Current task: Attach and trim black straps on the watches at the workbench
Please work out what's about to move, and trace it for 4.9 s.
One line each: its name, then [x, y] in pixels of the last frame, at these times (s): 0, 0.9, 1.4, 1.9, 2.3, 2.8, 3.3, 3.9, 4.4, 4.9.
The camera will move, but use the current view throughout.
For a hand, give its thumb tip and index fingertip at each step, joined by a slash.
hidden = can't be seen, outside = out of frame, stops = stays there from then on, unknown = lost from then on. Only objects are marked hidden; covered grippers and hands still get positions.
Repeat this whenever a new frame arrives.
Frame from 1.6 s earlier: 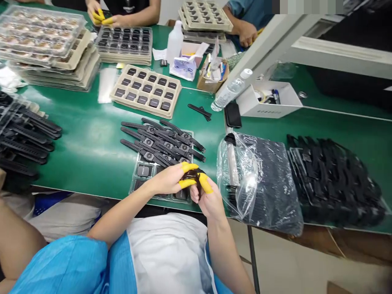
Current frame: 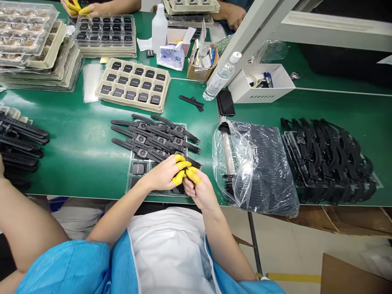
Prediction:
black smartwatch: [184, 170] [158, 170] [160, 167] [160, 167] [160, 167] [160, 167] [160, 167] hidden hidden hidden
black smartwatch: [138, 168] hidden hidden hidden hidden hidden [133, 164] [179, 168] stops
bunch of black straps: hidden hidden hidden [231, 181] [233, 173] [213, 162] [210, 163] [217, 166] stops
pair of black straps: hidden hidden hidden hidden hidden hidden [209, 148] [186, 190] stops
left hand: [182, 174]/[193, 166] [140, 163]/[145, 165] [139, 170]/[142, 167] [138, 171]/[139, 167] [137, 170]/[138, 167] [134, 170]/[139, 167] [136, 167]/[137, 160] [172, 169]/[190, 163] [171, 169]/[187, 163] [174, 172]/[188, 163]
right hand: [186, 170]/[189, 177] [179, 177]/[176, 175] [219, 173]/[218, 164] [240, 189]/[227, 176] [233, 173]/[226, 167] [212, 173]/[203, 164] [210, 148]/[209, 146] [180, 172]/[177, 179] [181, 171]/[179, 178] [183, 168]/[182, 177]

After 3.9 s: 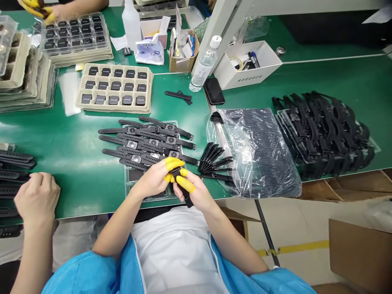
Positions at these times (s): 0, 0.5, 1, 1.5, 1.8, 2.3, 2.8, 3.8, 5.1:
black smartwatch: [175, 171] [174, 172] [174, 172] [167, 170] [146, 160] [158, 159] [172, 170] [161, 169] [138, 174]
pair of black straps: [186, 194] [187, 196] [188, 196] [180, 175] [172, 182] hidden hidden hidden hidden
left hand: [168, 174]/[185, 164] [168, 174]/[183, 165] [171, 176]/[183, 165] [174, 175]/[174, 167] [153, 162]/[151, 156] [162, 159]/[161, 151] [166, 172]/[180, 162] [147, 172]/[156, 157] [179, 193]/[176, 194]
right hand: [176, 177]/[175, 184] [177, 176]/[177, 182] [178, 172]/[180, 180] [180, 172]/[178, 180] [174, 181]/[174, 192] [180, 173]/[182, 176] [174, 174]/[176, 179] [173, 180]/[172, 178] [209, 149]/[211, 146]

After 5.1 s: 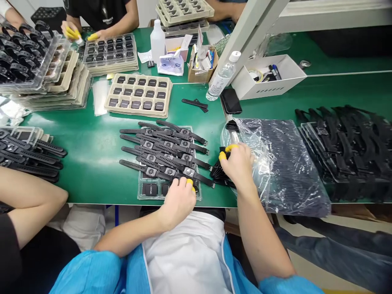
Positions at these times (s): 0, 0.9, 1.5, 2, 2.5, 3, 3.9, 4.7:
black smartwatch: [189, 189] [181, 187] [181, 190] [173, 191] [153, 177] [181, 194] [184, 195] [191, 188]
pair of black straps: [223, 153] [190, 205] [190, 210] [191, 209] hidden hidden hidden hidden
left hand: [189, 194]/[186, 194] [175, 190]/[188, 182] [175, 197]/[186, 184] [176, 196]/[176, 189] [159, 181]/[156, 173] [174, 197]/[187, 186] [177, 202]/[185, 187] [172, 180]/[177, 181]
right hand: [223, 154]/[225, 151] [184, 193]/[182, 196] [184, 193]/[185, 198] [184, 195]/[181, 200] [183, 199]/[186, 202] [182, 198]/[183, 205] [183, 201]/[182, 199] [214, 196]/[210, 194]

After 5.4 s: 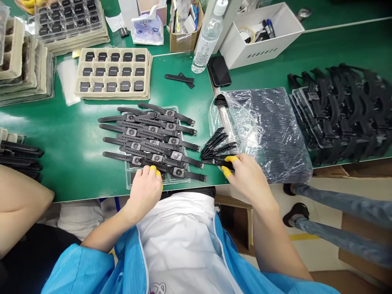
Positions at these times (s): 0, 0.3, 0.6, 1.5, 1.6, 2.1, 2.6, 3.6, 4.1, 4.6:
black smartwatch: hidden [153, 174] [145, 176] [146, 174] [146, 175] [155, 177] [166, 185] [158, 186] [128, 169] [168, 183]
pair of black straps: [219, 163] [217, 163] [222, 168] [208, 170] [216, 171] [183, 191] [179, 203] [178, 197] hidden hidden
left hand: [157, 178]/[155, 181] [154, 178]/[152, 181] [148, 178]/[148, 174] [147, 178]/[146, 172] [149, 179]/[147, 172] [159, 182]/[161, 171] [161, 188]/[173, 178] [163, 190]/[164, 182] [133, 171]/[131, 165] [163, 187]/[175, 174]
right hand: [225, 166]/[224, 163] [225, 167]/[225, 168] [216, 173]/[219, 165] [208, 174]/[215, 158] [211, 173]/[213, 164] [183, 180]/[177, 182] [169, 191]/[169, 196] [170, 187]/[169, 191] [172, 185]/[174, 187] [170, 187]/[171, 191]

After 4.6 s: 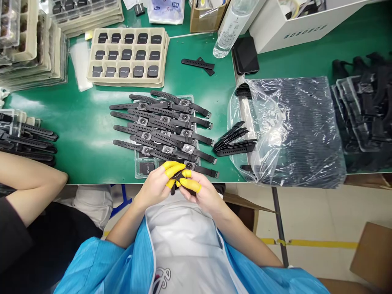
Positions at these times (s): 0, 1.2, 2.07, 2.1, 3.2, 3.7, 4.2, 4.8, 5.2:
black smartwatch: [178, 176] [163, 173] [167, 166] stops
black smartwatch: [146, 168] hidden [147, 167] [148, 167] [170, 170] [173, 175] [174, 175] [169, 176] [141, 169]
pair of black straps: hidden hidden hidden hidden [199, 185] [186, 192] [187, 194] [188, 192] [164, 184]
left hand: [173, 178]/[186, 166] [146, 173]/[157, 165] [145, 173]/[147, 168] [145, 173]/[147, 168] [170, 175]/[174, 164] [169, 179]/[182, 168] [169, 179]/[181, 166] [171, 182]/[176, 170] [142, 173]/[141, 167]
right hand: [180, 179]/[181, 184] [183, 185]/[182, 183] [246, 154]/[244, 149] [246, 154]/[245, 148] [206, 172]/[194, 179] [176, 183]/[177, 188] [180, 178]/[180, 183] [181, 178]/[178, 181] [173, 188]/[172, 196]

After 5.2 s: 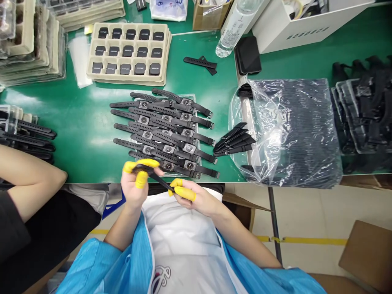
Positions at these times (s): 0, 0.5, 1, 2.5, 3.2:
black smartwatch: [143, 169] [174, 179] [176, 181] [147, 168] [146, 169]
left hand: [144, 173]/[143, 167] [170, 182]/[181, 169] [171, 185]/[184, 171] [133, 164]/[135, 163] [135, 187]/[134, 178]
right hand: [174, 188]/[173, 195] [175, 186]/[175, 191] [180, 181]/[178, 184] [170, 173]/[171, 173] [169, 188]/[162, 186]

